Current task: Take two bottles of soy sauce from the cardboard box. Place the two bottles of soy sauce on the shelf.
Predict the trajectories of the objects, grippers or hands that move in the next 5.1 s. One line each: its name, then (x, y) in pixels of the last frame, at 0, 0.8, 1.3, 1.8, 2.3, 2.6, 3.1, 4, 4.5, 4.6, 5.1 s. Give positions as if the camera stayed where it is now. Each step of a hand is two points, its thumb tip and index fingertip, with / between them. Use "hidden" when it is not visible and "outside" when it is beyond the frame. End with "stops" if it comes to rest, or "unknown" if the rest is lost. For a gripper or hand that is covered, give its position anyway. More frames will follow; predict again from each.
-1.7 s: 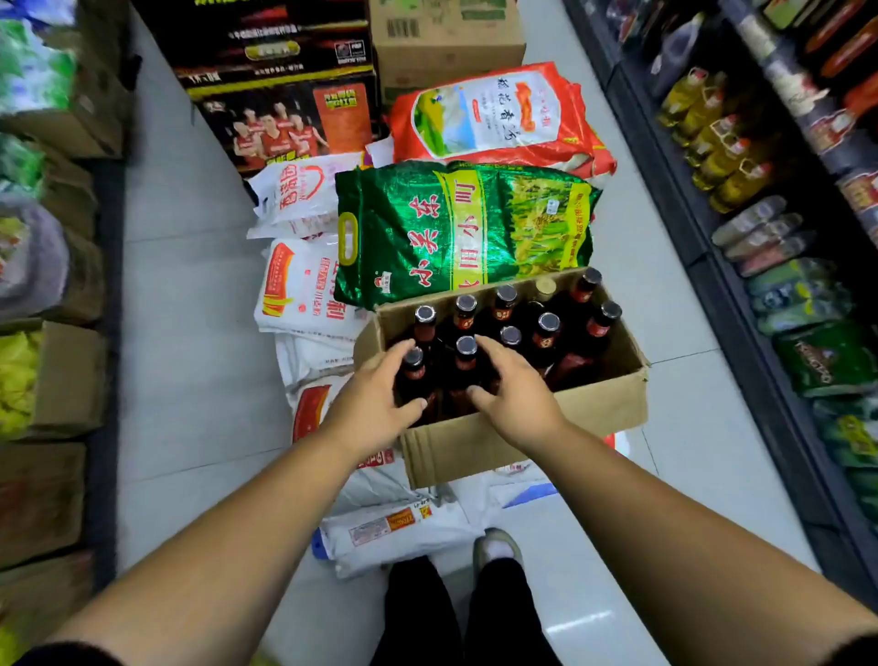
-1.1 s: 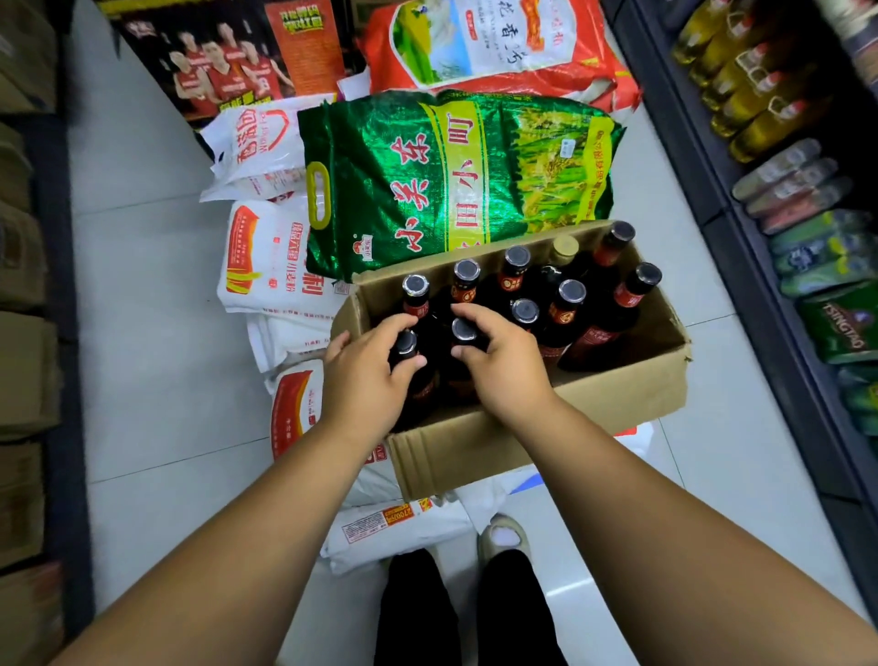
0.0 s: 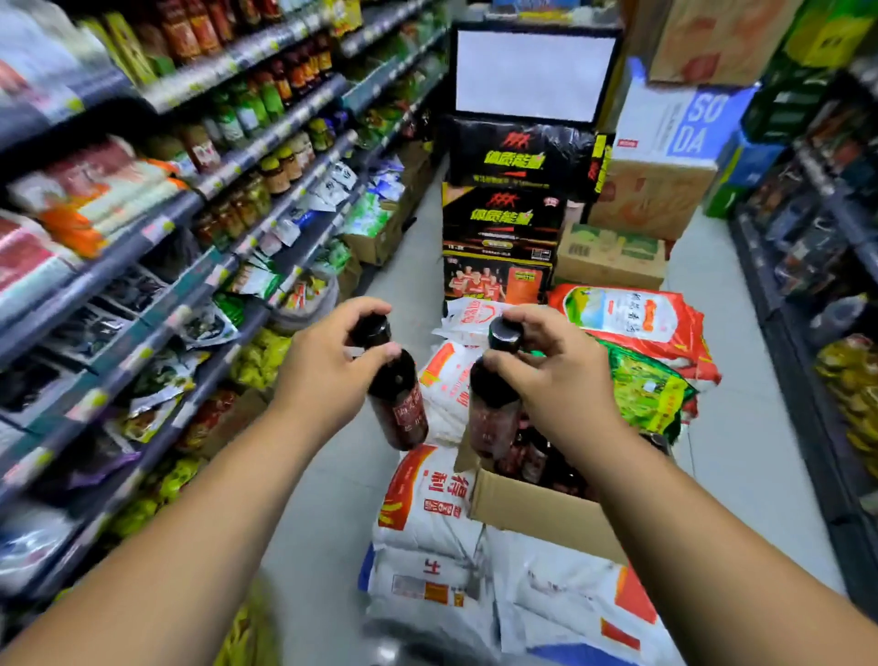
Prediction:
dark soy sauce bottle with red label: (394, 389) (91, 256) (136, 183) (250, 70) (309, 28) outside outside outside outside outside outside
dark soy sauce bottle with red label: (495, 394) (176, 267) (203, 190) (292, 67) (336, 30) outside outside outside outside outside outside
left hand: (399, 347)/(393, 308) (123, 225)/(107, 193) (155, 151)/(150, 122) (259, 55)/(254, 31) (320, 14)/outside outside outside outside outside outside outside
right hand: (486, 355)/(497, 319) (199, 240)/(193, 206) (210, 158)/(217, 128) (293, 50)/(295, 23) (339, 10)/outside outside outside outside outside outside outside

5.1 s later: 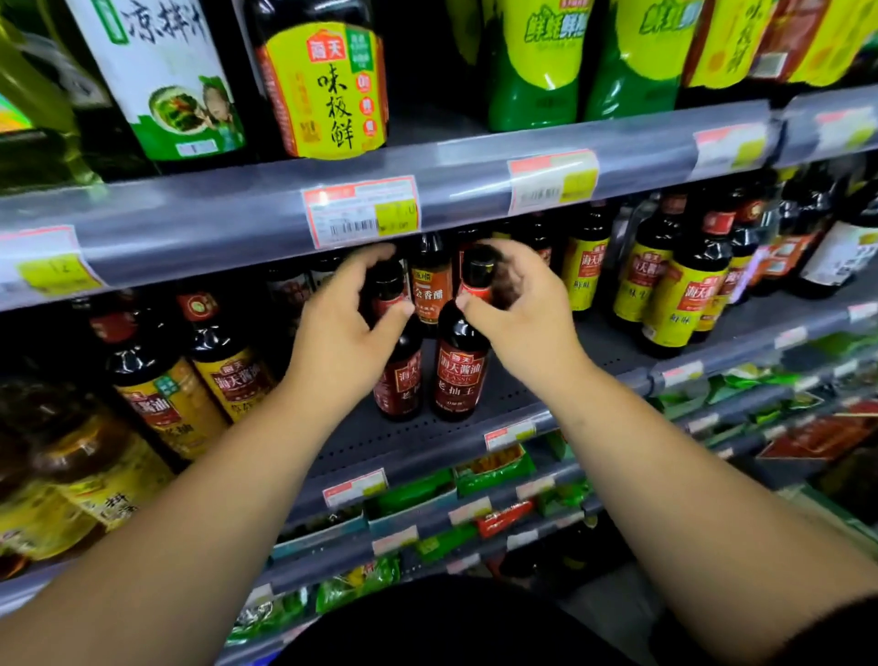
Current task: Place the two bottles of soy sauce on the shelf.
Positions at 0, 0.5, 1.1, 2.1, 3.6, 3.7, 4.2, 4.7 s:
dark soy sauce bottle with red label: (397, 350) (390, 340) (387, 329) (329, 319) (311, 319) (310, 322) (310, 322) hidden
dark soy sauce bottle with red label: (464, 343) (444, 348) (449, 325) (385, 307) (357, 309) (358, 310) (358, 310) hidden
left hand: (411, 308)/(392, 244) (421, 366)/(380, 292) (419, 398)/(373, 342) (348, 370)/(305, 303) (358, 380)/(308, 315) (362, 393)/(326, 330) (117, 550)/(103, 470) outside
right hand: (459, 301)/(475, 253) (428, 389)/(452, 317) (437, 382)/(462, 325) (393, 365)/(413, 280) (381, 381)/(382, 307) (385, 390)/(383, 321) (159, 528)/(141, 444) outside

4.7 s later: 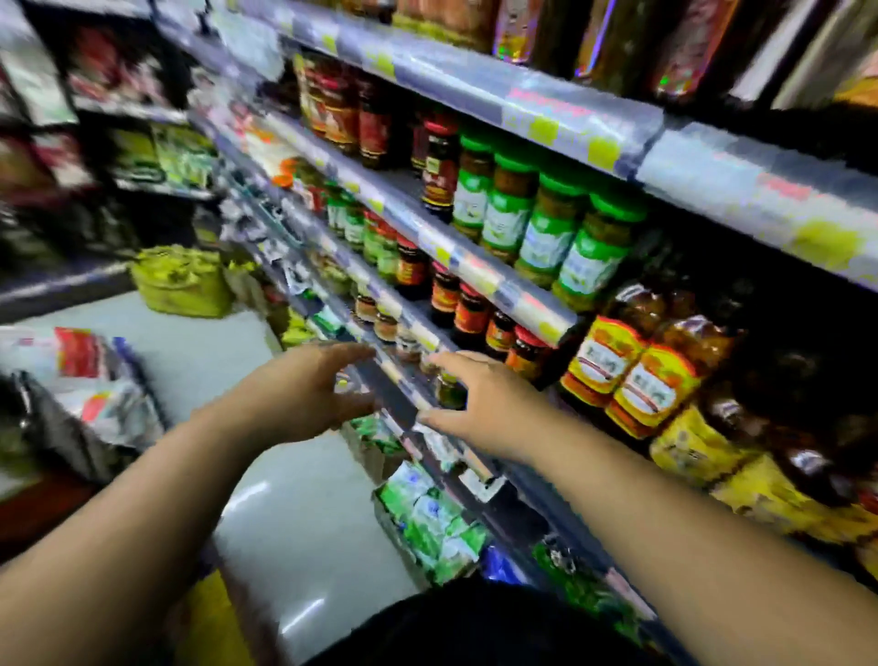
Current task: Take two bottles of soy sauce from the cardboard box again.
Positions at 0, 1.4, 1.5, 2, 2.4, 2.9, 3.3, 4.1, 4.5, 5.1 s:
left hand: (380, 404)/(377, 349) (129, 228)/(112, 222) (117, 219)/(100, 212) (48, 174)/(29, 171) (1, 148)/outside outside outside outside outside outside
right hand: (415, 413)/(422, 347) (163, 226)/(169, 207) (152, 216)/(159, 196) (95, 169)/(95, 154) (45, 140)/(36, 128) outside outside outside outside outside

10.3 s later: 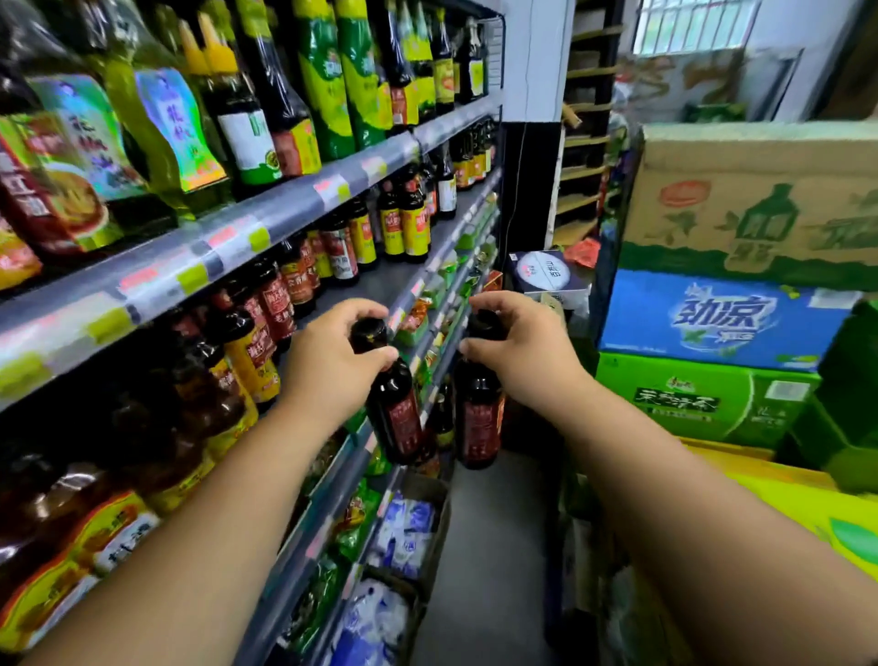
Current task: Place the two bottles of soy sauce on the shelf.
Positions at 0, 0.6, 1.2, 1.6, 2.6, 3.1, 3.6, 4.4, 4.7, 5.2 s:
dark soy sauce bottle with red label: (392, 398) (382, 285) (377, 250) (359, 255) (341, 264) (323, 273) (308, 272) (297, 274) stops
dark soy sauce bottle with red label: (479, 395) (425, 267) (401, 230) (381, 241) (359, 255) (353, 253) (328, 255) (319, 258) stops
left hand: (397, 350)/(390, 315) (387, 263)/(381, 235) (377, 237)/(363, 212) (353, 231)/(337, 214) (358, 276)/(311, 232) (346, 291)/(296, 265) (332, 295)/(287, 272) (323, 293)/(275, 274) stops
right hand: (463, 345)/(468, 304) (411, 237)/(420, 206) (393, 218)/(394, 194) (362, 225)/(361, 203) (359, 279)/(347, 227) (360, 286)/(354, 228) (343, 288)/(329, 238) (333, 288)/(320, 243) stops

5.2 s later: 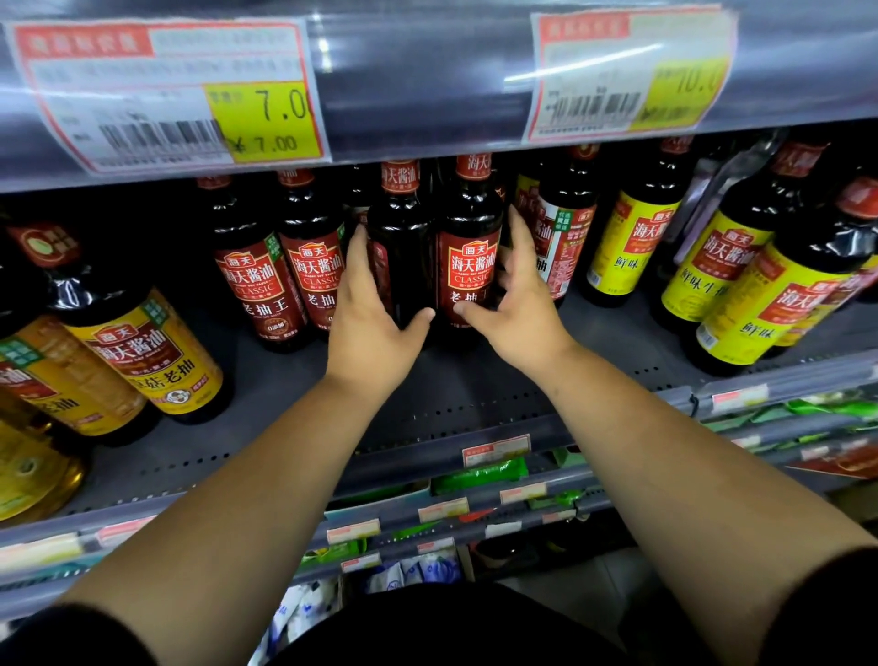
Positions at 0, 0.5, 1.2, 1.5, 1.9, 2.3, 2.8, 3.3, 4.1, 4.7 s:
left hand: (430, 310)/(358, 226) (433, 306)/(353, 222) (432, 306)/(360, 224) (424, 305)/(351, 227) (434, 302)/(356, 225) (424, 306)/(358, 226) (421, 340)/(376, 253) (21, 567)/(35, 475) unknown
right hand: (457, 308)/(510, 210) (463, 308)/(504, 220) (464, 311)/(508, 213) (465, 310)/(506, 214) (455, 312)/(502, 219) (457, 314)/(498, 218) (458, 348)/(486, 259) (71, 543)/(105, 426) unknown

